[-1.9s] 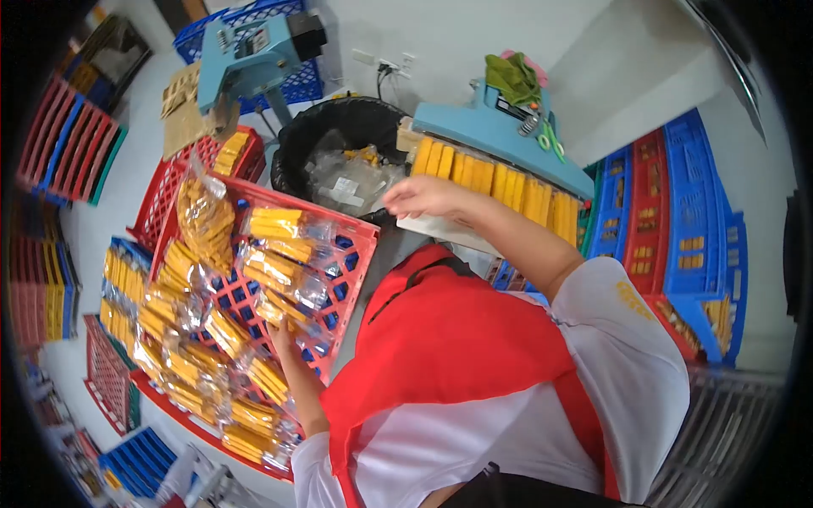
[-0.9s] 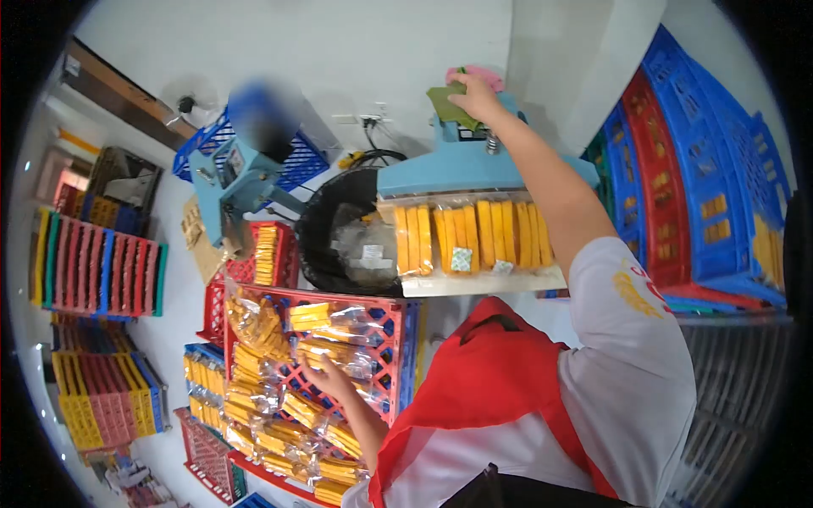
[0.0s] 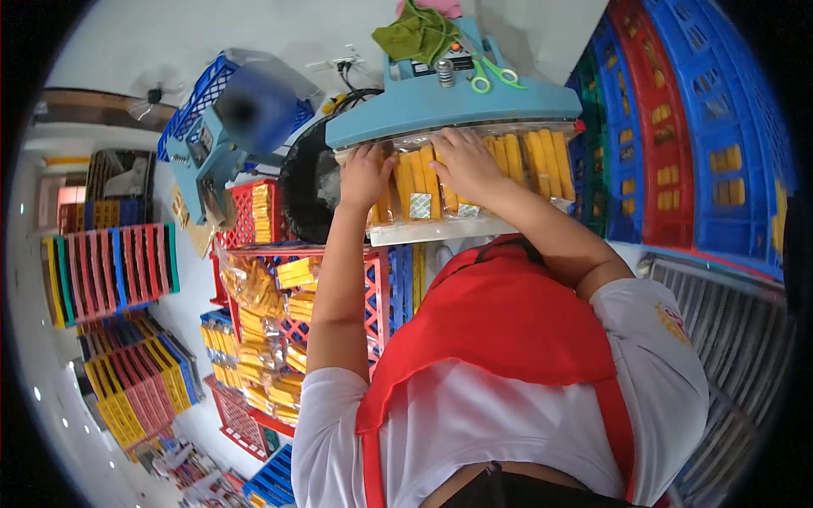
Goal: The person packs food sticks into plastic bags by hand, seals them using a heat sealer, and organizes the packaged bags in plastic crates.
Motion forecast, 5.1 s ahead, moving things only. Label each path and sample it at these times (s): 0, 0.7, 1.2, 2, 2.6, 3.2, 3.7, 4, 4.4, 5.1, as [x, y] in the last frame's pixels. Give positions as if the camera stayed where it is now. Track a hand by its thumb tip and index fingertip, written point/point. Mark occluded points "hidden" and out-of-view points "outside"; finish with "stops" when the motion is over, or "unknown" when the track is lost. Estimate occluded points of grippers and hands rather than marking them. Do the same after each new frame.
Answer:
clear bag of yellow food sticks: [379, 197] [379, 197] [379, 197] [366, 194] [366, 196] [362, 201] [361, 208] [347, 216] [385, 215] [385, 216]
labeled bag of yellow food sticks: [418, 184] [418, 184] [418, 184] [418, 184] [418, 184] [410, 189] [404, 218] [415, 216] stops
clear bag of yellow food sticks: [549, 164] [549, 164] [549, 164] [549, 164] [549, 164] [549, 164] [549, 164] [549, 164] [546, 156] [557, 178]
left hand: [391, 159]/[379, 145] [387, 180]/[367, 156] [392, 187]/[368, 157] [369, 192]/[337, 178] [370, 193]/[364, 180] [364, 199]/[361, 184] [360, 204]/[356, 191] [342, 216]/[346, 208] [382, 213]/[379, 196] [377, 221]/[369, 196]
right hand: [434, 166]/[436, 139] [456, 158]/[466, 131] [483, 164]/[491, 131] [442, 146]/[460, 129] [430, 165]/[435, 140] [394, 159]/[407, 148] [390, 179]/[396, 170] [466, 144]/[471, 126] [535, 159]/[553, 132] [552, 176]/[561, 140]

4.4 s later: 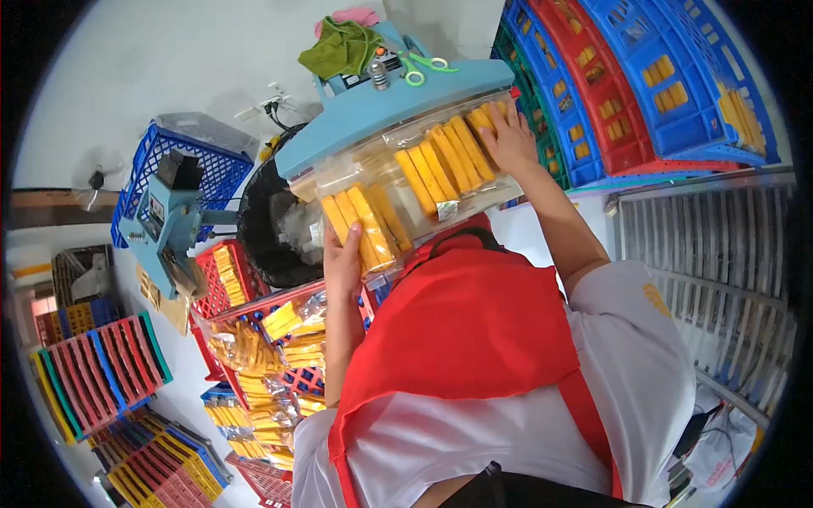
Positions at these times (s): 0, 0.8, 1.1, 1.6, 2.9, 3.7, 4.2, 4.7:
clear bag of yellow food sticks: [358, 227] [359, 229] [370, 196] hidden [673, 23] hidden hidden hidden
labeled bag of yellow food sticks: [391, 218] [391, 218] [391, 218] [391, 218] hidden [376, 220] [387, 199] [375, 197]
clear bag of yellow food sticks: [493, 127] [512, 141] [424, 148] hidden [652, 15] hidden hidden hidden
left hand: [356, 224]/[346, 210] [353, 234]/[336, 213] [365, 207]/[340, 175] unknown
right hand: [484, 132]/[493, 102] [508, 138]/[504, 105] [415, 176]/[419, 110] unknown

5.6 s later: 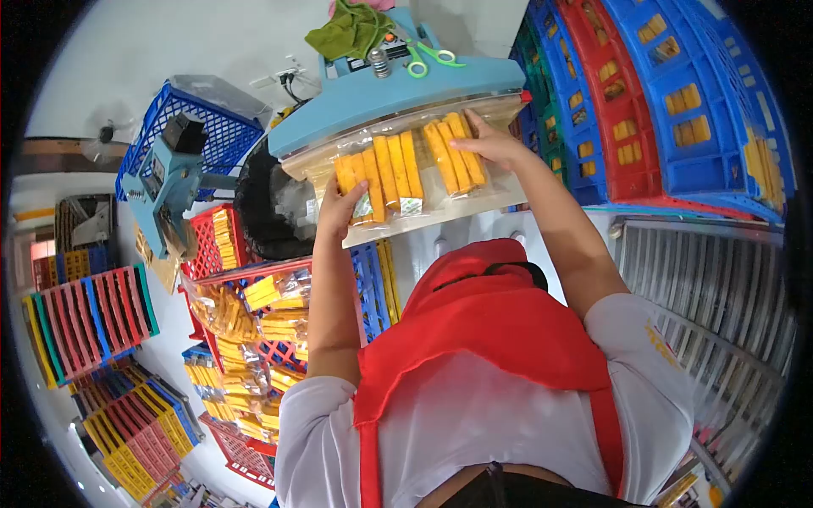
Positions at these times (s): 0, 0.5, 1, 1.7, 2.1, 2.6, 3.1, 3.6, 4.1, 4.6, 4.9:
labeled bag of yellow food sticks: [360, 187] [359, 185] [361, 187] [359, 187] [359, 187] [359, 186] [355, 191] hidden hidden [708, 50] [706, 53]
labeled bag of yellow food sticks: [399, 169] [399, 169] [399, 169] [399, 169] [399, 169] [399, 169] [395, 174] hidden hidden [720, 66] [719, 72]
clear bag of yellow food sticks: [453, 154] [444, 157] [447, 156] [470, 138] [507, 174] [441, 164] [439, 157] hidden hidden [735, 83] [729, 86]
left hand: [365, 182]/[353, 168] [366, 181]/[351, 168] [367, 181]/[355, 168] [365, 182]/[351, 167] [364, 181]/[353, 168] [367, 183]/[352, 169] [368, 202]/[351, 181] outside unknown
right hand: [451, 141]/[462, 118] [433, 112]/[433, 118] [433, 117]/[447, 110] [461, 98]/[443, 109] [476, 136]/[471, 154] [444, 140]/[457, 126] [445, 176]/[458, 132] unknown

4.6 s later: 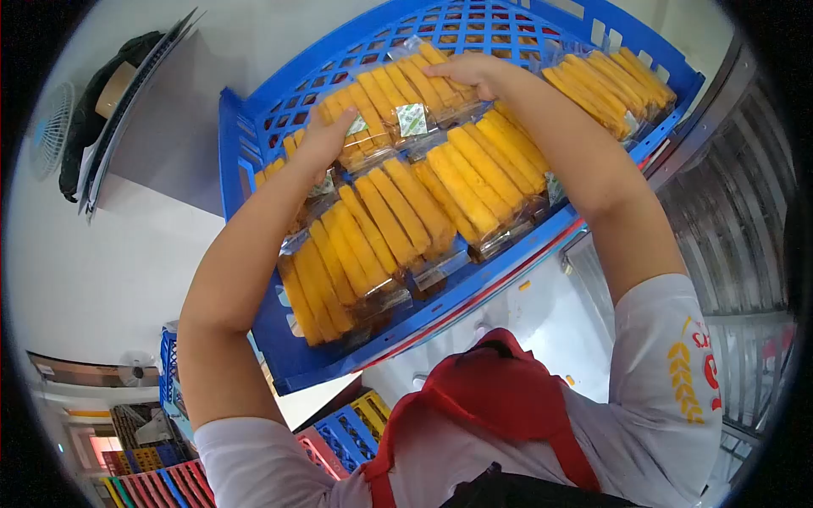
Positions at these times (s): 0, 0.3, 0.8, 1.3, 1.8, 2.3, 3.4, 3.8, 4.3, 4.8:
labeled bag of yellow food sticks: [352, 123] [356, 128] [233, 282] hidden hidden hidden hidden hidden hidden hidden
labeled bag of yellow food sticks: [396, 98] [396, 111] [251, 273] hidden hidden hidden hidden hidden hidden hidden
clear bag of yellow food sticks: [438, 76] [438, 90] [365, 149] hidden hidden hidden hidden hidden hidden hidden
clear bag of yellow food sticks: [275, 464] [275, 464] [275, 464] [275, 464] [275, 464] [275, 464] [214, 446] [219, 440] [237, 423] [257, 411]
left hand: [345, 108]/[329, 109] [354, 143]/[353, 138] [202, 320]/[196, 312] [327, 485]/[329, 484] [303, 480]/[304, 478] [281, 460]/[277, 457] [195, 476]/[184, 449] [206, 466]/[188, 441] [235, 445]/[215, 426] [254, 431]/[244, 418]
right hand: [418, 72]/[431, 71] [430, 84]/[450, 87] [406, 49]/[392, 24] [255, 472]/[257, 462] [272, 427]/[272, 417] [268, 418]/[265, 406] [207, 438]/[210, 451] [215, 451]/[201, 436] [237, 438]/[216, 423] [252, 421]/[243, 413]

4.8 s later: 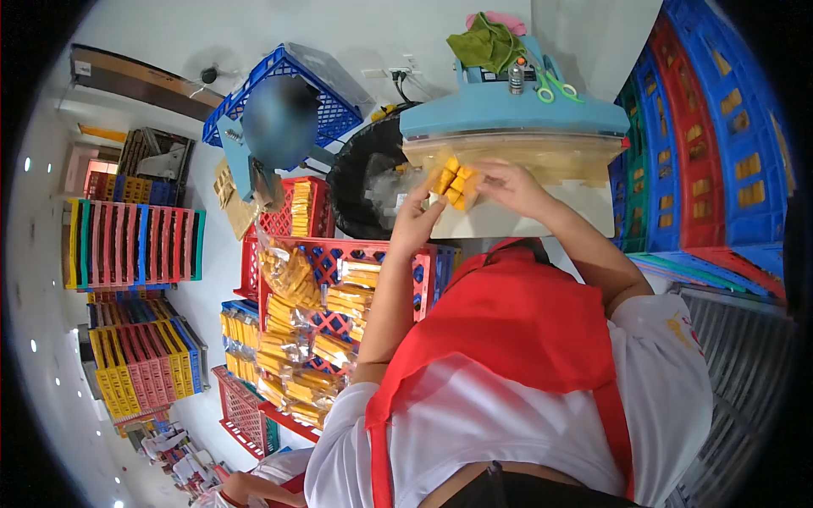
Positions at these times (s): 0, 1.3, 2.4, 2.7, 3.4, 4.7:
clear bag of yellow food sticks: [453, 182] [486, 217] [491, 196] [467, 175] [435, 175] [436, 176]
left hand: [443, 205]/[438, 176] [473, 183]/[481, 173] [478, 167]/[472, 160] [457, 144]/[456, 142] [444, 210]/[434, 189] [310, 297]/[310, 291]
right hand: [479, 190]/[468, 169] [484, 172]/[485, 166] [492, 151]/[492, 154] [476, 159]/[474, 155] [441, 158]/[450, 144] [447, 171]/[442, 164]

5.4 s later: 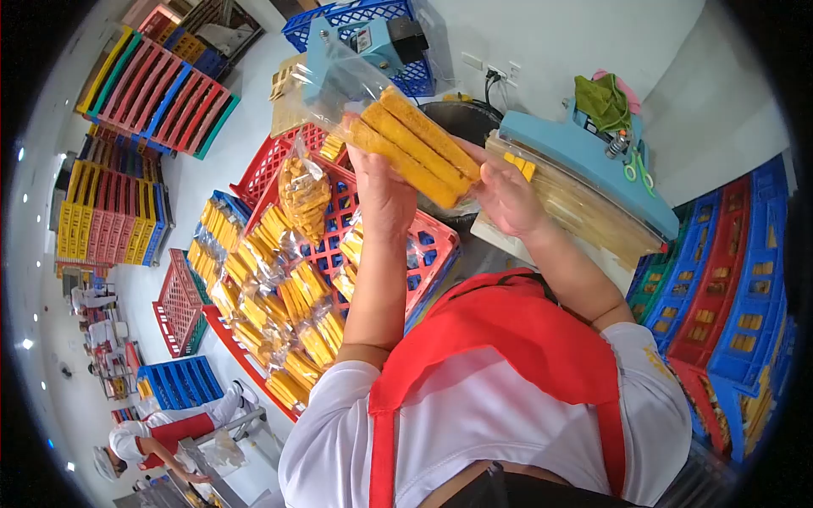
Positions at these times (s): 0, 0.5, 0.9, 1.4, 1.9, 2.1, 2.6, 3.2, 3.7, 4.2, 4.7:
clear bag of yellow food sticks: [413, 146] [519, 179] [594, 196] [598, 225] [582, 240] [579, 238] [577, 237] [580, 241] [577, 248] [580, 248] [581, 237]
left hand: [369, 150]/[360, 112] [505, 202]/[495, 124] [562, 209]/[579, 167] [578, 205]/[581, 203] [584, 203]/[586, 190] [577, 200]/[578, 185] [572, 200]/[572, 184] [565, 206]/[573, 208] [575, 212]/[584, 206] [571, 213]/[577, 205] [587, 207]/[585, 201]
right hand: [479, 167]/[453, 142] [526, 222]/[522, 156] [589, 230]/[607, 183] [604, 236]/[603, 229] [597, 212]/[597, 215] [596, 213]/[598, 210] [595, 210]/[603, 198] [595, 210]/[600, 197] [584, 220]/[579, 218] [594, 217]/[589, 219] [600, 204]/[597, 206]

